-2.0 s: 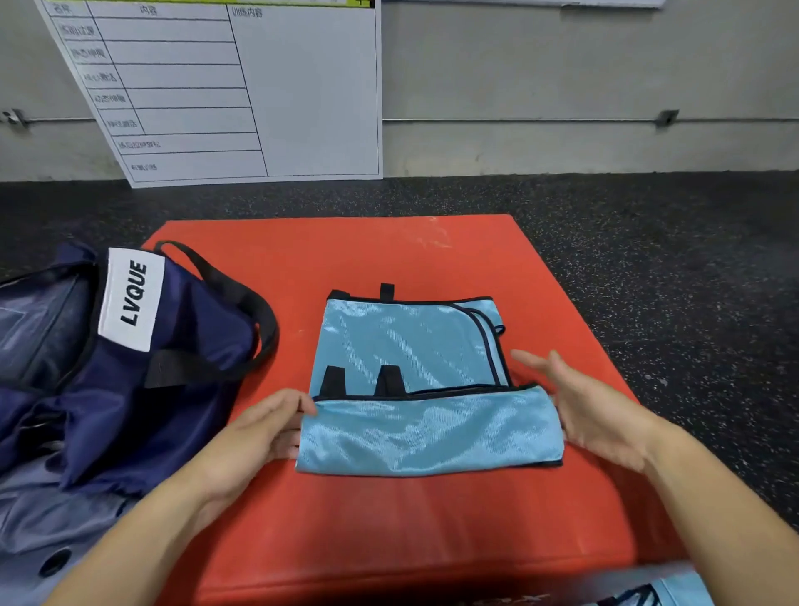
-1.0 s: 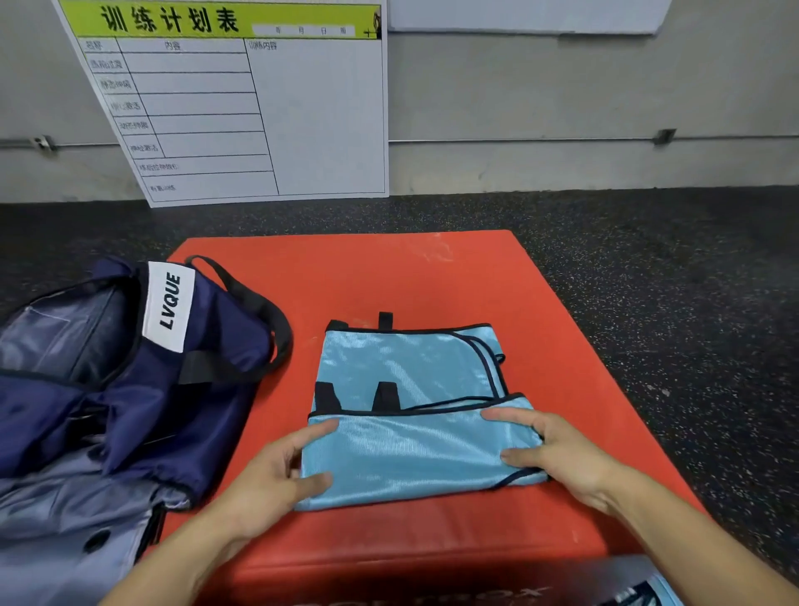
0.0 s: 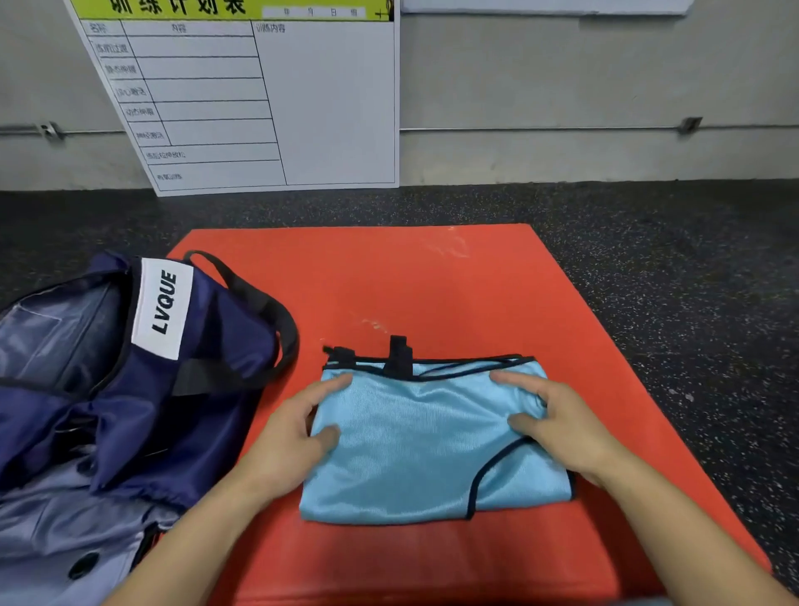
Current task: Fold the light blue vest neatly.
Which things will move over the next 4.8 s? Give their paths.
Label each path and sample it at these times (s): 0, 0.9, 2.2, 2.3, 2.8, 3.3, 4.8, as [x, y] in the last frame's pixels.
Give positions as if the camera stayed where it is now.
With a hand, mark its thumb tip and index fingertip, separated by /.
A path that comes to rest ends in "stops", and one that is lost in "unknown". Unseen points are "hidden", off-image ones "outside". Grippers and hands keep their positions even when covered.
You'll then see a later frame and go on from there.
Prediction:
light blue vest with black trim: [431, 437] [431, 425] [429, 431] [428, 430] [422, 428] [435, 405] [459, 425]
left hand: [334, 434]/[348, 380] [331, 409]/[339, 361] [362, 428]/[342, 386] [345, 420]/[322, 382] [344, 410]/[327, 373] [340, 396]/[323, 361] [410, 513]/[426, 499]
right hand: [511, 422]/[491, 379] [510, 392]/[496, 356] [466, 404]/[472, 367] [495, 396]/[503, 362] [434, 393]/[426, 376] [448, 371]/[453, 342] [551, 517]/[525, 479]

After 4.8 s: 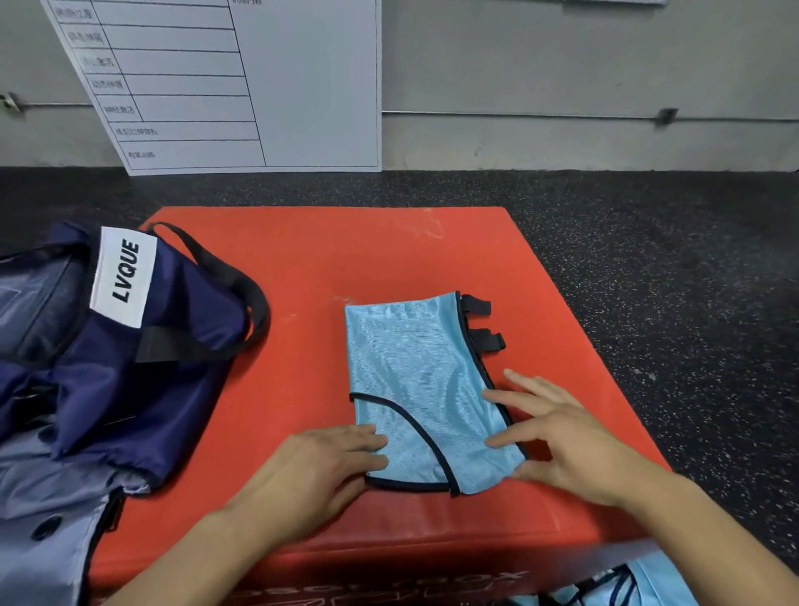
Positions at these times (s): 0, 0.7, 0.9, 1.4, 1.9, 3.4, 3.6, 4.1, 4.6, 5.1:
light blue vest with black trim: [422, 394] [416, 400] [415, 400] [418, 405] [417, 404] [410, 389] [407, 394] [423, 442] [426, 428] [426, 428]
left hand: [371, 476]/[388, 463] [355, 416]/[348, 440] [343, 401]/[351, 397] [371, 426]/[384, 434] [373, 427]/[380, 434] [346, 398]/[362, 373] [334, 407]/[356, 375] [346, 471]/[366, 433] [348, 411]/[365, 372] [377, 423]/[380, 382]
right hand: [505, 477]/[484, 443] [480, 409]/[476, 410] [497, 365]/[475, 354] [507, 466]/[484, 454] [476, 432]/[476, 419] [449, 367]/[433, 353] [452, 374]/[437, 367] [478, 428]/[457, 428] [464, 371]/[446, 360] [450, 368]/[449, 366]

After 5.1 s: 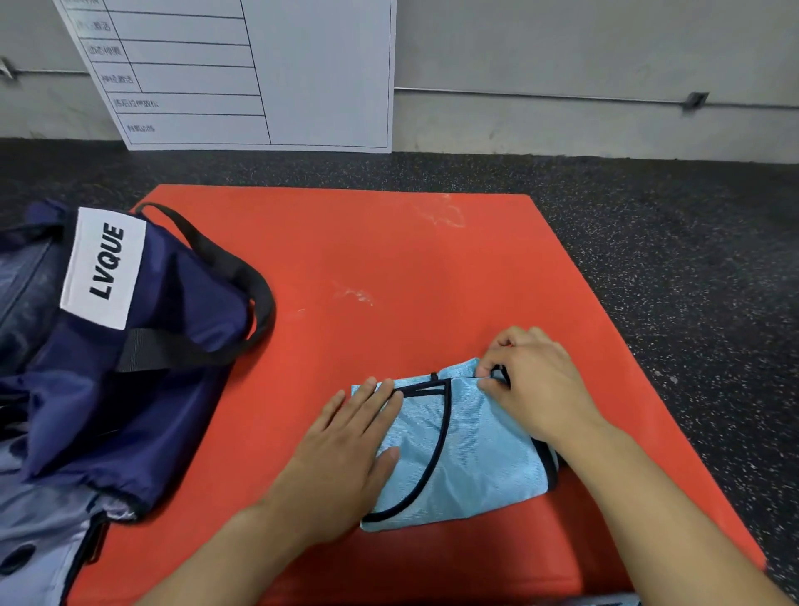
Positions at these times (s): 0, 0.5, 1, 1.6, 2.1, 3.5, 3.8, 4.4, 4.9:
light blue vest with black trim: [449, 447] [447, 446] [431, 444] [447, 442] [459, 430] [429, 388] [424, 388] [426, 387] [424, 380]
left hand: [396, 441]/[399, 392] [391, 440]/[393, 383] [369, 424]/[369, 371] [370, 420]/[376, 372] [387, 412]/[392, 382] [360, 428]/[369, 403] [393, 464]/[407, 418] [402, 480]/[407, 425] [375, 399]/[375, 389]
right hand: [477, 378]/[476, 377] [468, 372]/[463, 350] [415, 409]/[440, 358] [495, 422]/[538, 426] [515, 399]/[510, 382] [480, 376]/[465, 338] [475, 424]/[449, 390] [484, 429]/[473, 422] [508, 369]/[496, 375]

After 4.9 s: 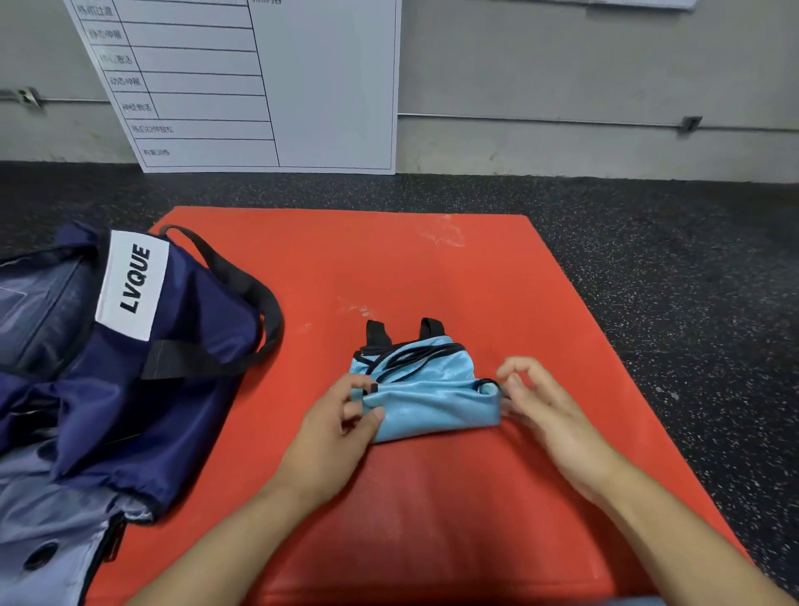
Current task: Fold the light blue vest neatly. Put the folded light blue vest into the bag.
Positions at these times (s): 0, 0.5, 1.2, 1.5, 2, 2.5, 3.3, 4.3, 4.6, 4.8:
light blue vest with black trim: [424, 390] [419, 409] [408, 407] [414, 407] [411, 391] [246, 430] outside outside stops
left hand: [378, 408]/[378, 398] [370, 418]/[372, 388] [387, 416]/[397, 406] [380, 406]/[391, 406] [375, 404]/[387, 370] [222, 448]/[233, 383] outside/[28, 310] [21, 228]/[13, 153] [212, 118]/outside outside
right hand: [502, 378]/[493, 385] [472, 417]/[454, 400] [436, 421]/[421, 408] [466, 413]/[451, 400] [459, 407]/[451, 360] [354, 432]/[340, 358] [78, 310]/[56, 281] [64, 237]/[52, 148] [392, 175]/[391, 16] unknown

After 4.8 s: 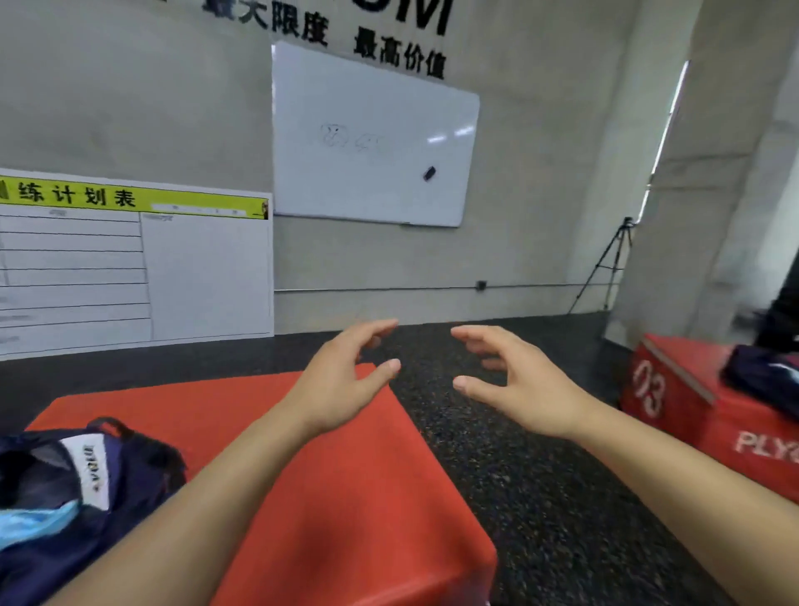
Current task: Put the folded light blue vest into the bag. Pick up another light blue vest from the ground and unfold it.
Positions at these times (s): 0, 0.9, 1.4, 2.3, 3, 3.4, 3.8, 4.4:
light blue vest with black trim: hidden outside outside outside outside outside outside [535, 502]
left hand: [395, 362]/[397, 321] [711, 602]/[717, 556] [595, 603]/[596, 574] outside outside outside [565, 583]/[578, 567] [552, 419]/[542, 382]
right hand: [455, 380]/[450, 329] outside outside outside outside outside outside [576, 356]/[557, 318]

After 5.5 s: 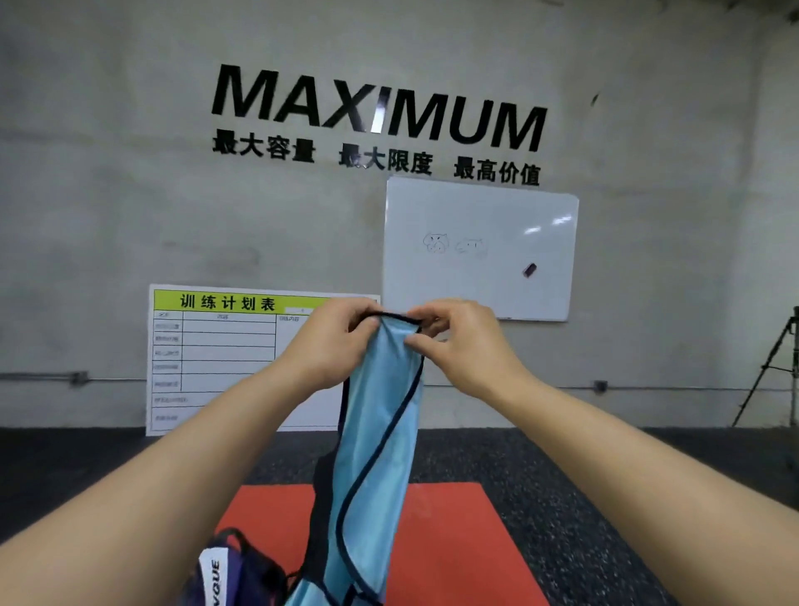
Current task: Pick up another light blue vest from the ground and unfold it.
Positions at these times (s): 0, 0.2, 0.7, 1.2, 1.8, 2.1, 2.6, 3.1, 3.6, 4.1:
light blue vest with black trim: [372, 462] [380, 475] [381, 481] [389, 482] [392, 565] [395, 600] outside outside outside outside
left hand: [373, 317]/[394, 324] [370, 334]/[388, 341] [316, 339]/[331, 340] [289, 351]/[304, 349] [292, 458]/[314, 458] [296, 503]/[304, 514] [316, 558]/[310, 575] outside/[331, 601] outside/[336, 589] outside
right hand: [408, 337]/[406, 319] [409, 370]/[421, 369] [484, 398]/[480, 399] [516, 383]/[506, 384] [503, 464]/[496, 463] [492, 513]/[487, 517] [458, 559]/[459, 561] outside outside outside

